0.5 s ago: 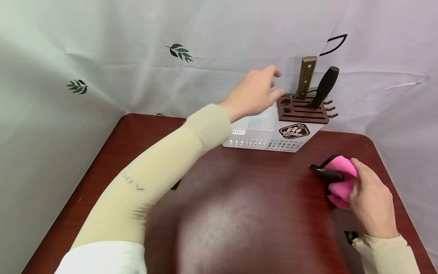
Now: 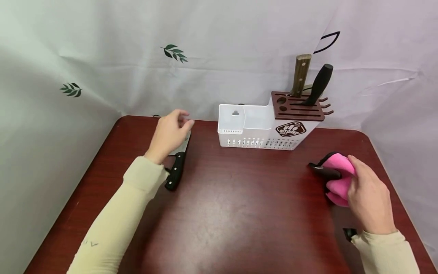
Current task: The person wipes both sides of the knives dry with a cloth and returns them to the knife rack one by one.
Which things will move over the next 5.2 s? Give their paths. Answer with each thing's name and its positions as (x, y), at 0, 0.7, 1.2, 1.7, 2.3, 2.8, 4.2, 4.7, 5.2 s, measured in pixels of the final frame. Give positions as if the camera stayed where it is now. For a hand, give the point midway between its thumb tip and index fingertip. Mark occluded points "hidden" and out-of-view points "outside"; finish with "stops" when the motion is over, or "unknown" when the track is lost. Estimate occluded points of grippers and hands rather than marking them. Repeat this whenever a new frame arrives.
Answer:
silver cleaver with black riveted handle: (179, 155) (179, 153) (179, 153) (179, 153) (177, 151) (176, 150) (220, 176) (241, 182) (251, 181)
pink cloth with black trim: (337, 177) (336, 178) (336, 178) (336, 178) (336, 178) (337, 177) (313, 172) (304, 166) (284, 167)
left hand: (187, 117) (168, 169) (171, 172) (171, 175) (168, 168) (166, 169) (200, 204) (219, 209) (230, 208)
right hand: (354, 165) (352, 166) (352, 166) (353, 167) (354, 165) (354, 165) (327, 160) (317, 154) (290, 160)

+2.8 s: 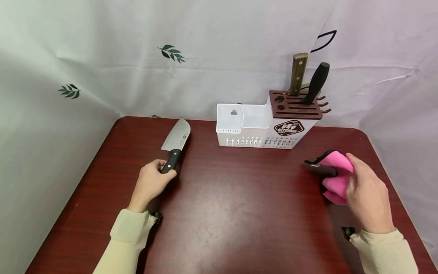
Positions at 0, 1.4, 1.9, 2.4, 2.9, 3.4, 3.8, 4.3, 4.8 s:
silver cleaver with black riveted handle: (174, 150) (218, 176) (239, 181) (250, 180) (252, 178) (253, 178) (251, 178) stops
pink cloth with black trim: (335, 175) (312, 170) (302, 164) (282, 166) (287, 160) (281, 160) (273, 161) (277, 162) (285, 160)
left hand: (165, 169) (199, 203) (218, 208) (229, 207) (232, 205) (235, 205) (234, 202) (230, 202) (229, 202)
right hand: (352, 163) (325, 158) (315, 152) (288, 159) (275, 165) (266, 169) (260, 178) (267, 178) (275, 170)

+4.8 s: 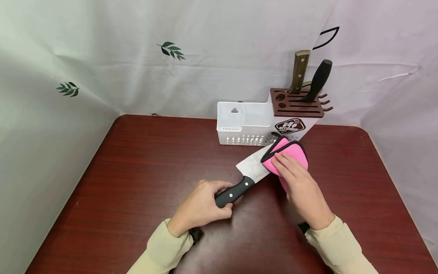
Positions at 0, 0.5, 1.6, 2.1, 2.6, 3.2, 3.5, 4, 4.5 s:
pink cloth with black trim: (286, 159) (291, 157) (282, 157) (279, 158) (279, 158) (285, 156) (291, 160) (296, 162) (298, 162)
right hand: (276, 169) (282, 158) (267, 165) (261, 169) (267, 176) (275, 171) (285, 165) (304, 159) (310, 160)

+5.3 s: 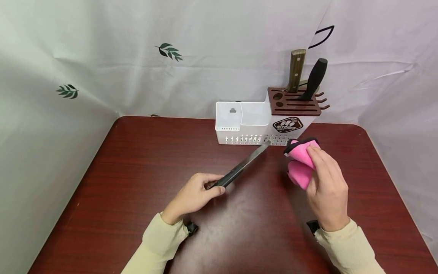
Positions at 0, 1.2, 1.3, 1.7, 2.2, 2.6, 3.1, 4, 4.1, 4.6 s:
silver cleaver with black riveted handle: (240, 167) (245, 172) (246, 172) (250, 172) (251, 171) (248, 168) (247, 168) (252, 175) (252, 173) (248, 169)
pink cloth with black trim: (301, 161) (292, 162) (290, 162) (285, 160) (283, 157) (278, 158) (280, 158) (287, 157) (284, 157) (278, 158)
left hand: (223, 188) (226, 189) (226, 189) (230, 189) (232, 188) (230, 185) (228, 185) (231, 192) (232, 190) (229, 185)
right hand: (313, 157) (301, 156) (299, 156) (279, 161) (271, 164) (266, 171) (271, 173) (275, 162) (273, 163) (267, 175)

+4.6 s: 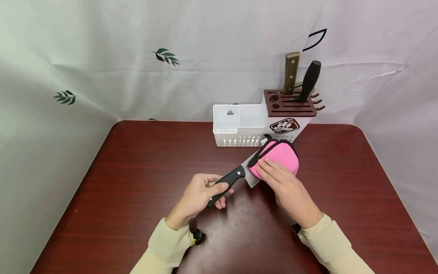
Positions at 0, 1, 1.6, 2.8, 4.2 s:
silver cleaver with black riveted handle: (246, 170) (243, 175) (240, 175) (240, 116) (256, 91)
pink cloth with black trim: (275, 159) (284, 160) (289, 164) (334, 153) (321, 141)
left hand: (227, 187) (223, 193) (218, 191) (210, 119) (232, 79)
right hand: (265, 176) (273, 171) (281, 165) (347, 141) (316, 148)

